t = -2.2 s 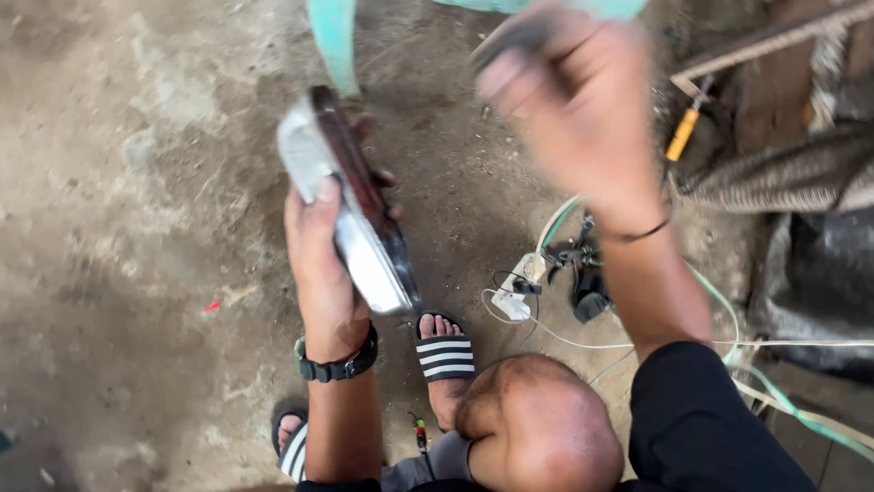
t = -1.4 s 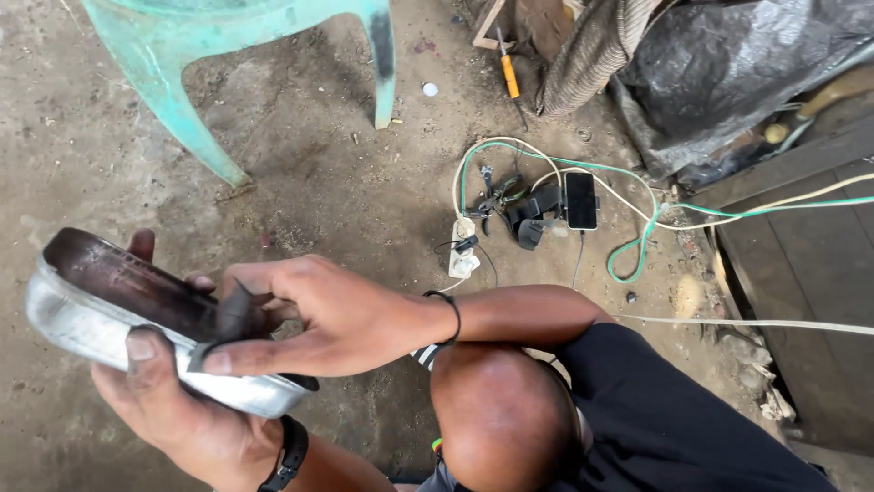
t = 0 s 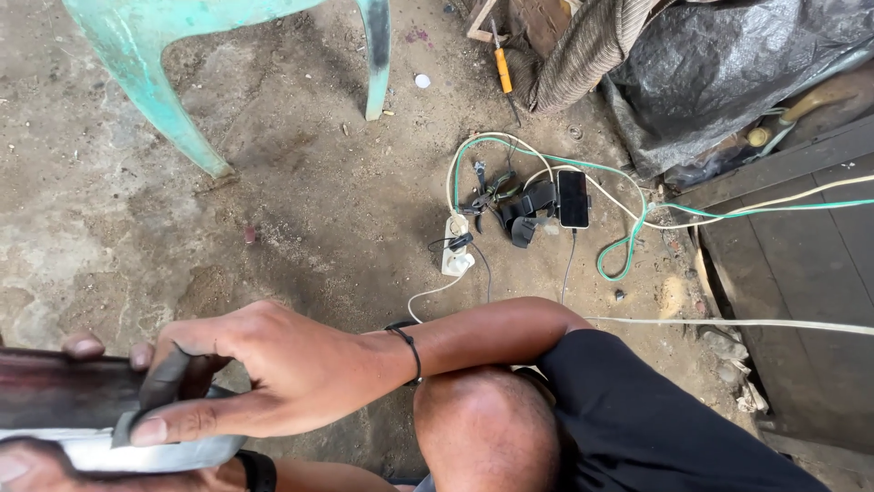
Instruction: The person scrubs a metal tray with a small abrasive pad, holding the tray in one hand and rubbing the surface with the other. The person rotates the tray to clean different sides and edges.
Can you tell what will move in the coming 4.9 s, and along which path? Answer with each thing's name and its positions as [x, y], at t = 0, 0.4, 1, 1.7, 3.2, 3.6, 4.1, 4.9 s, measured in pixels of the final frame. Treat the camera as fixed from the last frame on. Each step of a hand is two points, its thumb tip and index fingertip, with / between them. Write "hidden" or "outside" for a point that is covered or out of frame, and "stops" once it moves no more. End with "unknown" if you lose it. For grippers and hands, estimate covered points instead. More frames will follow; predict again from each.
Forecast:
metal tray: hidden hidden [82, 441] [3, 435] outside outside [11, 488] [86, 412]
small dark abrasive pad: [157, 390] [132, 387] [155, 411] [113, 389] [82, 449] [44, 370] outside [38, 375]
right hand: [166, 437]/[144, 387] [149, 436]/[138, 401] [155, 462]/[139, 422] [98, 432]/[123, 401] outside/[104, 454] [46, 398]/[76, 379] outside/[2, 438] [46, 384]/[38, 357]

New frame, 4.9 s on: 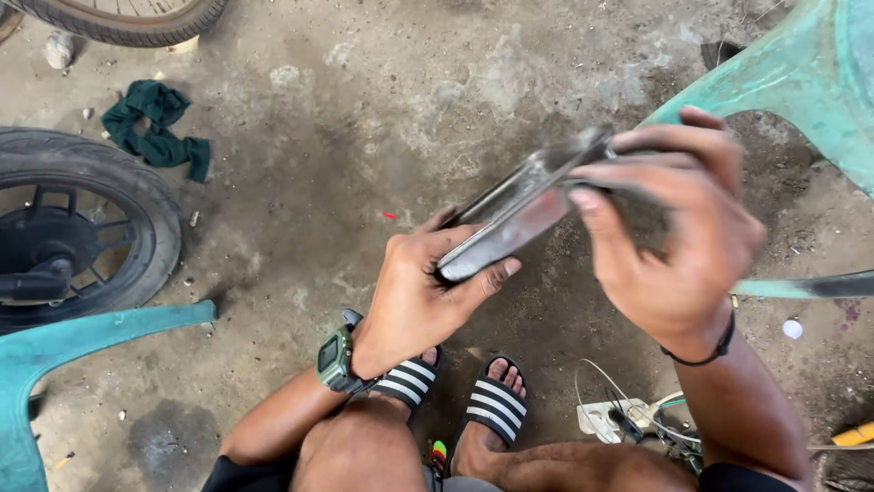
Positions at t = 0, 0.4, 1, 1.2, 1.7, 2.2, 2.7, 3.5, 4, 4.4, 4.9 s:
small dark abrasive pad: [584, 184] [564, 192] [551, 207] [547, 205] [567, 196] [561, 216] [548, 226] [579, 202] [596, 177] [583, 190] [578, 199]
left hand: [516, 265]/[504, 256] [518, 268]/[512, 233] [508, 268]/[517, 227] [497, 270]/[510, 238] [495, 280]/[509, 244] [492, 283]/[495, 265] [495, 282]/[506, 248] [491, 276]/[502, 240] [487, 281]/[498, 240] [493, 282]/[506, 244] [495, 281]/[504, 254]
right hand: [577, 191]/[602, 181] [554, 198]/[565, 181] [539, 221]/[545, 188] [547, 222]/[542, 184] [543, 204]/[548, 200] [533, 217]/[551, 210] [521, 229]/[531, 226] [567, 201]/[574, 199] [615, 173]/[572, 168] [572, 189]/[561, 187] [573, 200]/[553, 197]

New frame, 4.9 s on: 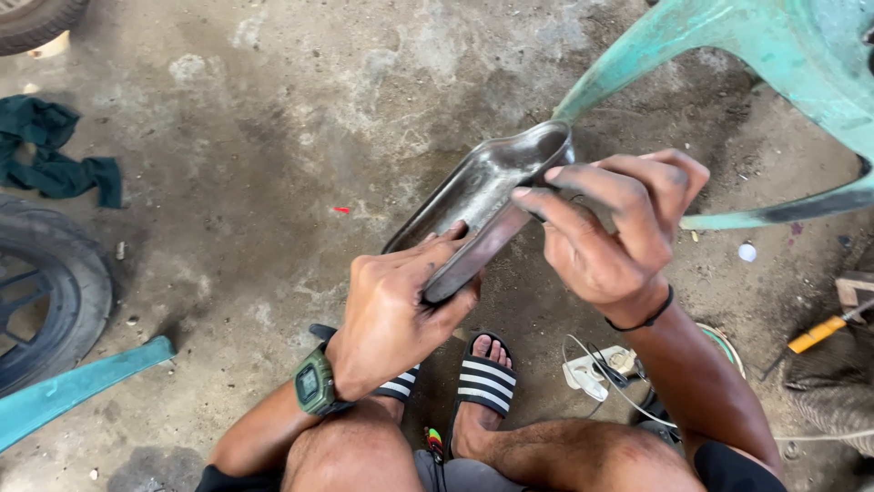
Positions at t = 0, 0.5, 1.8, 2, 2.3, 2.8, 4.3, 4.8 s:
metal tray: [481, 205] [483, 205] [479, 203] [478, 203] [479, 204] [479, 201] [467, 215] [465, 213]
small dark abrasive pad: [541, 189] [529, 199] [532, 184] [534, 185] [534, 179] [542, 174] [522, 195] [511, 207]
left hand: [465, 282]/[470, 253] [471, 287]/[461, 268] [468, 280]/[455, 266] [467, 281]/[455, 270] [467, 282]/[450, 275] [469, 280]/[463, 248] [459, 297]/[455, 264] [454, 293]/[439, 282]
right hand: [536, 191]/[513, 189] [523, 207]/[509, 196] [529, 183]/[512, 184] [521, 191]/[523, 186] [528, 188]/[528, 183] [525, 199]/[531, 173] [498, 209]/[517, 207] [497, 220]/[503, 211]

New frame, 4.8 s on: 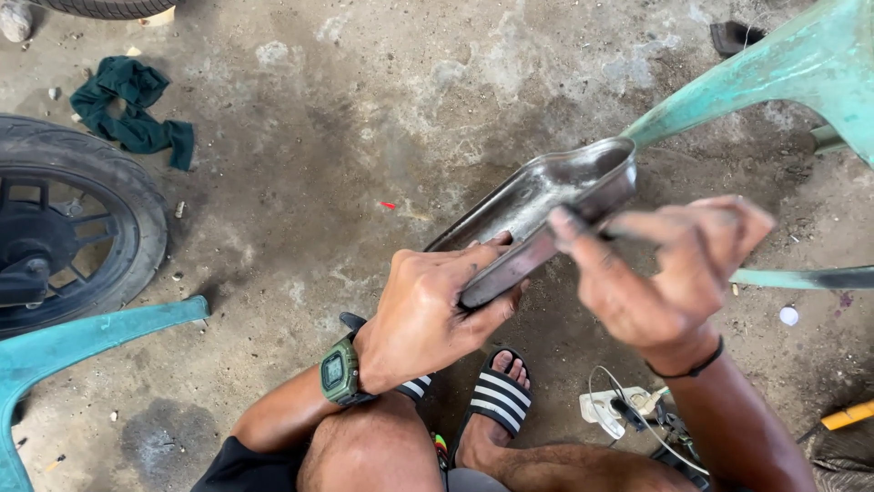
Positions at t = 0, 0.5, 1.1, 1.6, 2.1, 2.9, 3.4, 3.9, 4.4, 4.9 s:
small dark abrasive pad: [579, 219] [573, 216] [586, 203] [571, 215] [563, 229] [562, 227] [584, 220] [589, 220] [603, 201] [595, 201]
left hand: [506, 294]/[494, 280] [508, 291]/[494, 275] [509, 294]/[495, 273] [505, 295]/[495, 276] [508, 293]/[502, 272] [510, 290]/[511, 253] [511, 285]/[514, 258] [509, 285]/[517, 251] [509, 289]/[512, 262] [507, 290]/[523, 247]
right hand: [562, 229]/[572, 221] [552, 233]/[570, 225] [555, 211]/[587, 209] [545, 225]/[565, 219] [551, 239]/[554, 235] [555, 251]/[560, 235] [559, 229]/[592, 228] [566, 221]/[602, 221] [592, 205]/[587, 204] [614, 216]/[582, 203]

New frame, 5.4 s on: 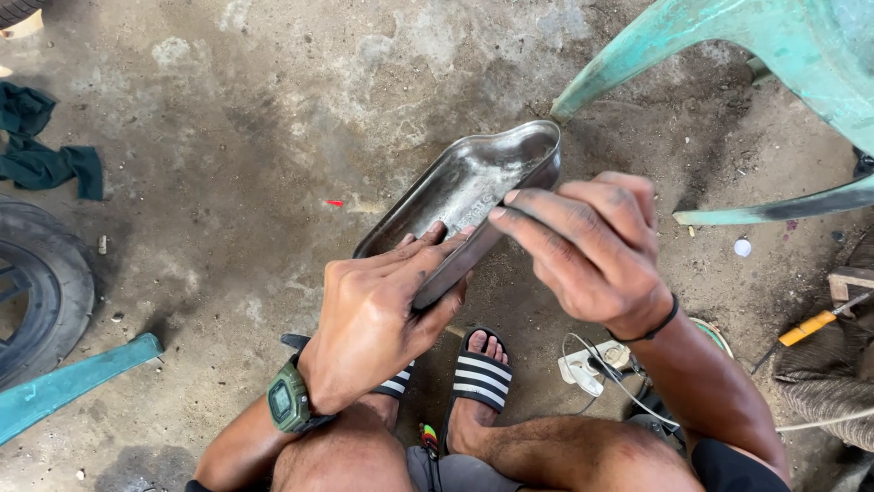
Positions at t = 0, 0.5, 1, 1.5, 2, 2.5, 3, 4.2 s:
small dark abrasive pad: [505, 206] [507, 200] [495, 208] [495, 202] [486, 207] [479, 218] [496, 204] [511, 186]
right hand: [526, 231]/[498, 209] [511, 223]/[502, 203] [494, 234]/[490, 213] [517, 224]/[489, 206] [506, 238]/[479, 211] [475, 245]/[476, 223] [495, 232]/[493, 210] [518, 207]/[506, 190]

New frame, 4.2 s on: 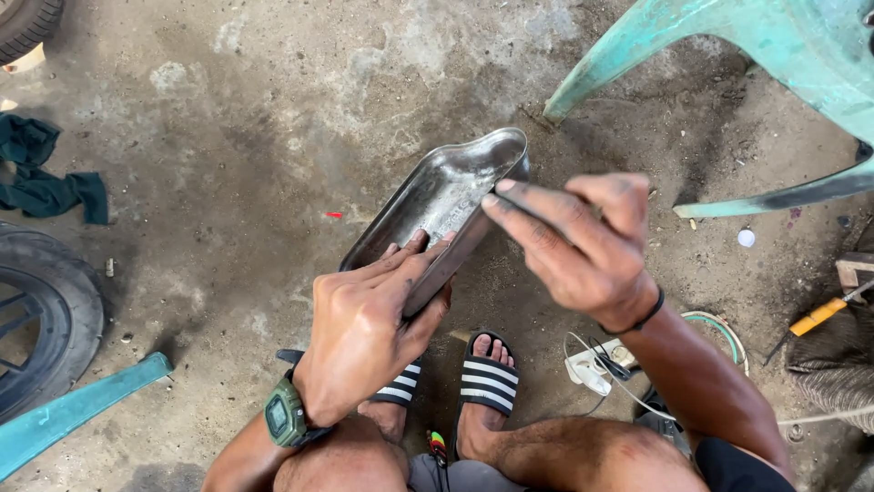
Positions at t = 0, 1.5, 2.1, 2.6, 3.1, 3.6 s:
small dark abrasive pad: [497, 194] [482, 217] [471, 230] [475, 221] [468, 231] [478, 222]
right hand: [505, 214]/[492, 198] [485, 245]/[476, 221] [482, 265]/[464, 236] [475, 247]/[470, 226] [482, 261]/[458, 237] [474, 254]/[469, 227]

